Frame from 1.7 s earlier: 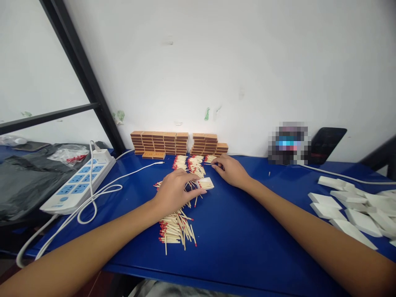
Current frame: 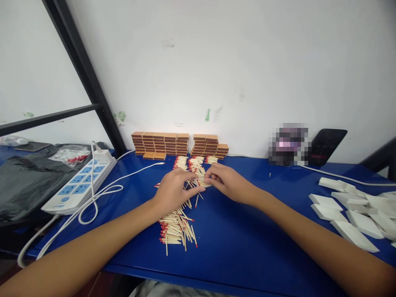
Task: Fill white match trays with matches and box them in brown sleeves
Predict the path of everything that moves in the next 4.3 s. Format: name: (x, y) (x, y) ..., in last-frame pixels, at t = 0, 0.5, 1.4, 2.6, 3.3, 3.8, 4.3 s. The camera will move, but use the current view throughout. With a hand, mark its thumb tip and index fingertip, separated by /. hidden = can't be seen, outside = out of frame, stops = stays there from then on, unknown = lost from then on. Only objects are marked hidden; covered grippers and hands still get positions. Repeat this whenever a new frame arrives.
right hand: (207, 178)/(207, 181) (217, 165)/(216, 168) (214, 168)/(215, 170) (215, 168)/(213, 168) (216, 168)/(217, 168) (215, 170)/(217, 170) (213, 172)/(216, 174)

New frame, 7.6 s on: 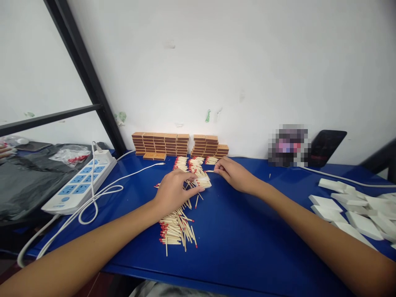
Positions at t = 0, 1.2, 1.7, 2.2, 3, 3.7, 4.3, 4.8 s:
right hand: (216, 170)/(216, 172) (207, 172)/(211, 173) (209, 174)/(213, 175) (210, 173)/(212, 175) (208, 180)/(207, 182) (208, 180)/(207, 182) (211, 166)/(212, 171) (215, 166)/(216, 168)

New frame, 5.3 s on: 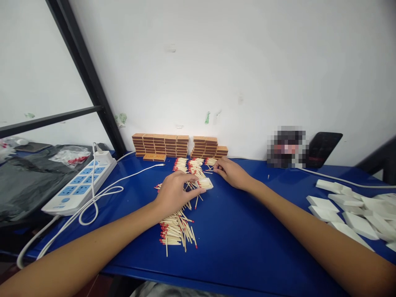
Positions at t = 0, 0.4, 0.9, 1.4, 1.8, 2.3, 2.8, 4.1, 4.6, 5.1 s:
right hand: (216, 170)/(215, 171) (216, 170)/(216, 172) (213, 174)/(212, 177) (207, 182)/(207, 184) (213, 171)/(215, 173) (212, 168)/(213, 170) (216, 175)/(217, 178) (214, 166)/(213, 166) (213, 170)/(214, 172) (213, 170)/(209, 167)

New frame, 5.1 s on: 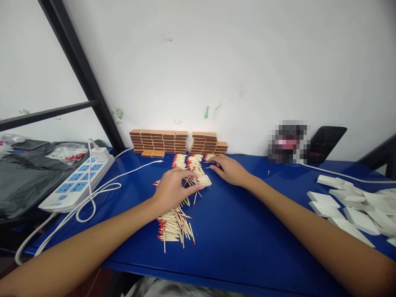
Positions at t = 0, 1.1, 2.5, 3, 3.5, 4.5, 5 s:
right hand: (212, 167)/(209, 163) (211, 169)/(214, 171) (214, 166)/(215, 169) (217, 164)/(216, 166) (215, 165)/(217, 166) (209, 177)/(212, 179) (212, 165)/(212, 164)

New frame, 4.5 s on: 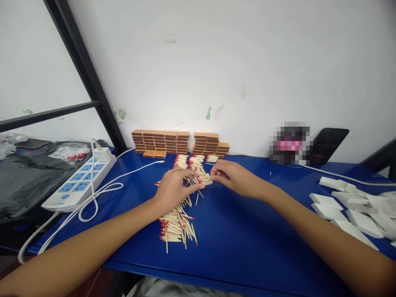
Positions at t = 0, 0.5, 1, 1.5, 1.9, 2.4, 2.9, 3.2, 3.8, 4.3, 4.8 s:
white match tray: (204, 179) (207, 181) (206, 181) (205, 182) (205, 181) (205, 180) (206, 182) (207, 184) (209, 187) (210, 188) (207, 178)
left hand: (205, 186)/(200, 177) (206, 187)/(201, 178) (206, 188)/(201, 179) (206, 188)/(201, 179) (206, 187)/(201, 179) (206, 186)/(201, 177) (207, 189)/(203, 179) (207, 190)/(204, 180) (209, 193)/(206, 183) (208, 195)/(206, 183) (207, 186)/(202, 177)
right hand: (211, 178)/(214, 180) (214, 166)/(214, 165) (215, 164)/(214, 164) (214, 165)/(213, 166) (215, 167)/(215, 169) (211, 176)/(213, 179) (209, 177)/(209, 179) (208, 178)/(210, 178) (207, 182)/(209, 181) (208, 178)/(210, 180) (224, 145)/(229, 149)

